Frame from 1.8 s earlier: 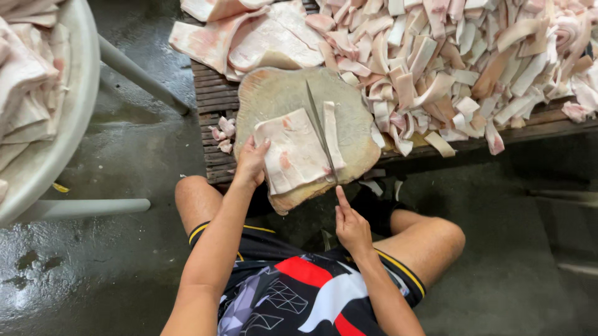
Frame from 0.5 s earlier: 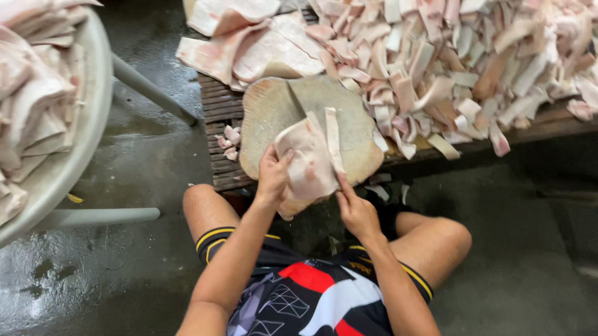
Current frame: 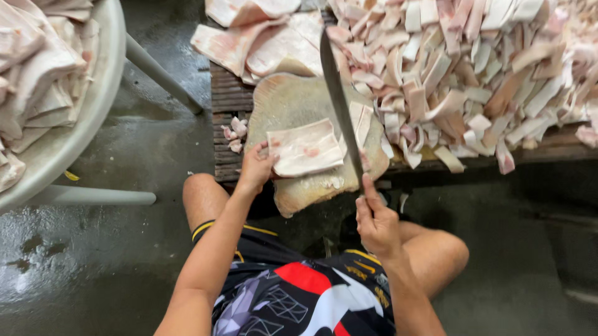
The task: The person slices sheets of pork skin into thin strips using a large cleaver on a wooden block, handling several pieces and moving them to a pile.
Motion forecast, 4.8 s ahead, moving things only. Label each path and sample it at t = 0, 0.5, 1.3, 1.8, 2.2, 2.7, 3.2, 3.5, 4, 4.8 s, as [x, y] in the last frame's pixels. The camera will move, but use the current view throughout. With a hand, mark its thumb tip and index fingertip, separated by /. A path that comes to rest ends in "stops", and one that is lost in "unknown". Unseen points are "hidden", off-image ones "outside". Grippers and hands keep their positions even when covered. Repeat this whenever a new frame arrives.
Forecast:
large steel cleaver: [344, 117] [323, 146] [325, 128] [314, 137] [357, 106] [314, 150] [405, 124] [426, 121] [451, 114] [393, 115]
small pork skin piece: [304, 149] [296, 157] [301, 147] [310, 148] [311, 145] [325, 143] [353, 126] [348, 132] hidden hidden
left hand: [278, 152]/[273, 139] [267, 153]/[264, 141] [288, 158]/[285, 146] [291, 154]/[290, 154] [285, 154]/[284, 155] [281, 164]/[284, 147] [339, 140]/[379, 139] [345, 137]/[352, 133] [445, 33]/[437, 7] [342, 182]/[346, 177]
right hand: [359, 200]/[365, 172] [340, 211]/[343, 189] [344, 201]/[348, 178] [328, 204]/[330, 180] [363, 213]/[379, 188] [338, 209]/[341, 185] [393, 189]/[408, 168] [407, 191]/[422, 172] [416, 189]/[434, 172] [385, 189]/[399, 167]

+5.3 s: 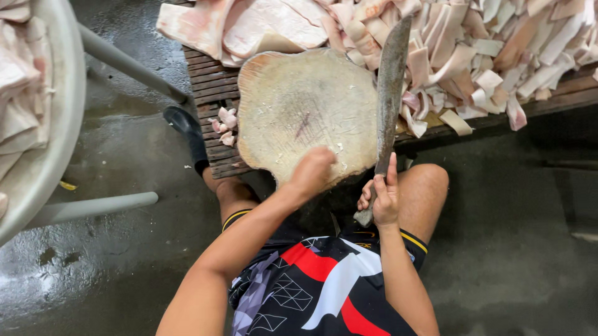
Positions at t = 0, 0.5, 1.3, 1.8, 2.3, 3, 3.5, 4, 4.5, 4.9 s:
large steel cleaver: [388, 107] [369, 121] [365, 126] [367, 128] [363, 127] [360, 122] [367, 120] [369, 116] [369, 123] [375, 133]
stamped pork skin sheet: [276, 23] [276, 23] [284, 26] [291, 41] [283, 31] [283, 10] [296, 144] [300, 139] [298, 136] [323, 96]
left hand: [327, 167]/[333, 162] [254, 135]/[257, 130] [282, 56]/[281, 45] [278, 49]/[290, 42] [259, 60]/[267, 45] outside [309, 112]/[290, 91] [281, 109]/[258, 85] [272, 114]/[271, 97] [334, 69]/[329, 69]
right hand: [380, 178]/[396, 155] [370, 178]/[382, 155] [369, 175]/[376, 155] [368, 180]/[376, 158] [369, 178]/[377, 157] [366, 176]/[374, 153] [370, 175]/[377, 153] [372, 171]/[381, 149] [370, 172]/[377, 150] [378, 178]/[386, 156]

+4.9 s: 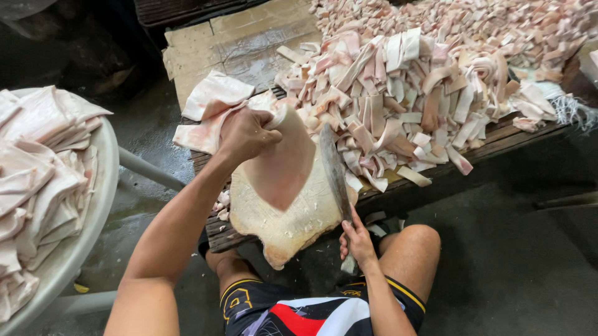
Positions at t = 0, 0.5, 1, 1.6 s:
large steel cleaver: [335, 182] [327, 170] [285, 175] [272, 183]
stamped pork skin sheet: [280, 157] [277, 170] [284, 173] [269, 183]
left hand: [276, 135]/[274, 135] [226, 201]/[226, 191] [257, 187]/[250, 178] [243, 205]/[237, 193]
right hand: [344, 221]/[350, 201] [340, 232]/[347, 207] [313, 228]/[312, 207] [305, 239]/[300, 218]

